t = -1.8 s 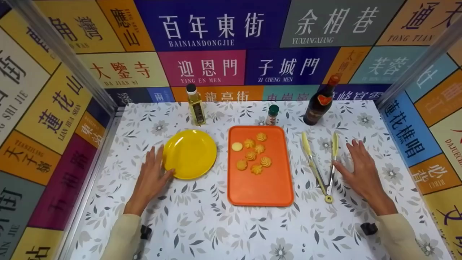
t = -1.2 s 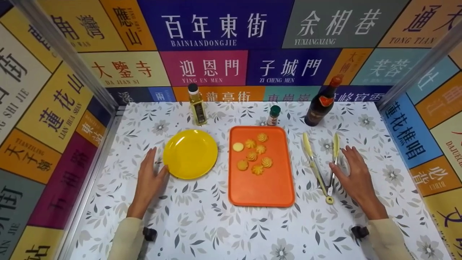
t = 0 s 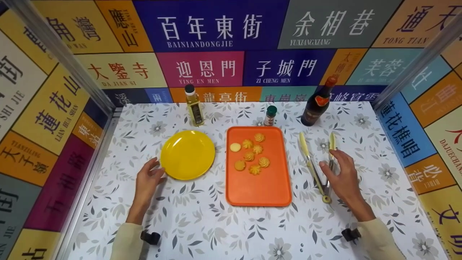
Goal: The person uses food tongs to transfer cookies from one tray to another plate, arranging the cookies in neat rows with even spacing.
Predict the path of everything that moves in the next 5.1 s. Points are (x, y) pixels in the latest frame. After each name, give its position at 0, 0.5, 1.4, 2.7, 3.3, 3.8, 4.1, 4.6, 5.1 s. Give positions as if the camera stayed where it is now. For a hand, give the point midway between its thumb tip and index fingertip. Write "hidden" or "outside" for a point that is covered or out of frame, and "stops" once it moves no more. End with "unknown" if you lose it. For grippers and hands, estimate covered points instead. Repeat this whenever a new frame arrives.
metal tongs with yellow tips: (320, 166) (320, 166) (320, 166) (320, 163) (320, 162) (317, 160) (318, 161) (319, 159) (325, 155)
right hand: (330, 154) (329, 157) (330, 160) (325, 163) (324, 165) (322, 163) (322, 166) (325, 163) (334, 161)

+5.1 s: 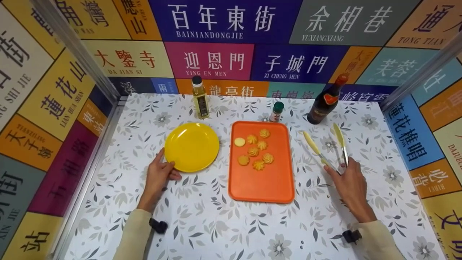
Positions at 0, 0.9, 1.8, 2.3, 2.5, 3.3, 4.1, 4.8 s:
metal tongs with yellow tips: (331, 154) (334, 155) (334, 151) (330, 152) (329, 152) (326, 151) (313, 154) (306, 157)
right hand: (339, 161) (342, 161) (341, 159) (338, 159) (337, 158) (334, 157) (326, 158) (318, 161)

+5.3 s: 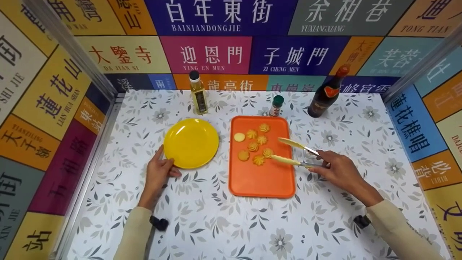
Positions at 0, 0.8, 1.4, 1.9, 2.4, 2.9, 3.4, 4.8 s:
metal tongs with yellow tips: (300, 155) (298, 158) (294, 156) (292, 155) (292, 155) (293, 155) (292, 156) (287, 150)
right hand: (315, 158) (314, 158) (311, 155) (309, 155) (309, 155) (309, 155) (308, 155) (302, 150)

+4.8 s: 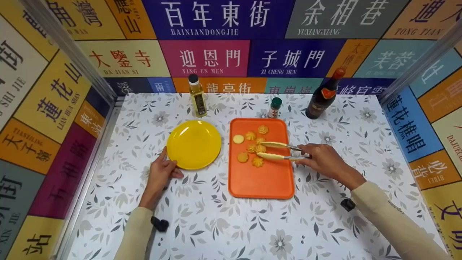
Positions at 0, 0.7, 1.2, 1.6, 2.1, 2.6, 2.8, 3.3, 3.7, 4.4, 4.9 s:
metal tongs with yellow tips: (285, 152) (279, 148) (275, 146) (270, 144) (263, 140) (256, 136) (254, 136) (248, 133) (243, 132) (235, 133) (230, 134)
round swirl cookie: (261, 149) (256, 146) (251, 143) (247, 141) (240, 138) (234, 134) (231, 133) (226, 132) (221, 132) (213, 132) (210, 133)
right hand: (300, 151) (295, 148) (290, 145) (286, 145) (279, 139) (272, 136) (269, 135) (264, 135) (258, 134) (248, 135) (246, 136)

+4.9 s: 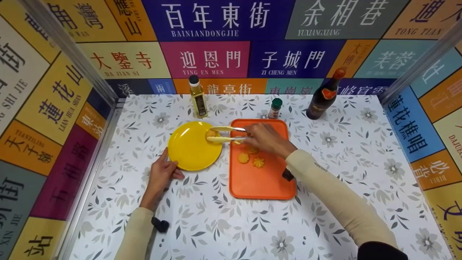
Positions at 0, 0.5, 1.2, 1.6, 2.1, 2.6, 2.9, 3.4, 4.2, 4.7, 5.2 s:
metal tongs with yellow tips: (231, 134) (226, 136) (220, 137) (218, 137) (214, 137) (210, 136) (207, 136) (204, 135) stops
round swirl cookie: (211, 134) (206, 135) (200, 136) (198, 136) (194, 137) (190, 136) (187, 136) (184, 135) stops
right hand: (246, 136) (241, 136) (237, 135) (235, 136) (229, 136) (226, 135) (224, 135) (219, 134) stops

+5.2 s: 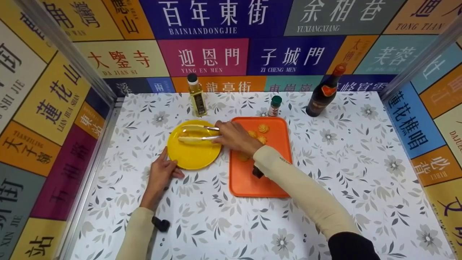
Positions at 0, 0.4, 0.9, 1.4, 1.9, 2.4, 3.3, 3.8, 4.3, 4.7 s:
metal tongs with yellow tips: (203, 134) (207, 132) (214, 131) (223, 130) (228, 130) (235, 131) (248, 131) (254, 134) (260, 137) (264, 140)
right hand: (218, 132) (224, 132) (230, 132) (237, 129) (244, 131) (251, 132) (264, 132) (269, 135) (276, 139) (281, 143)

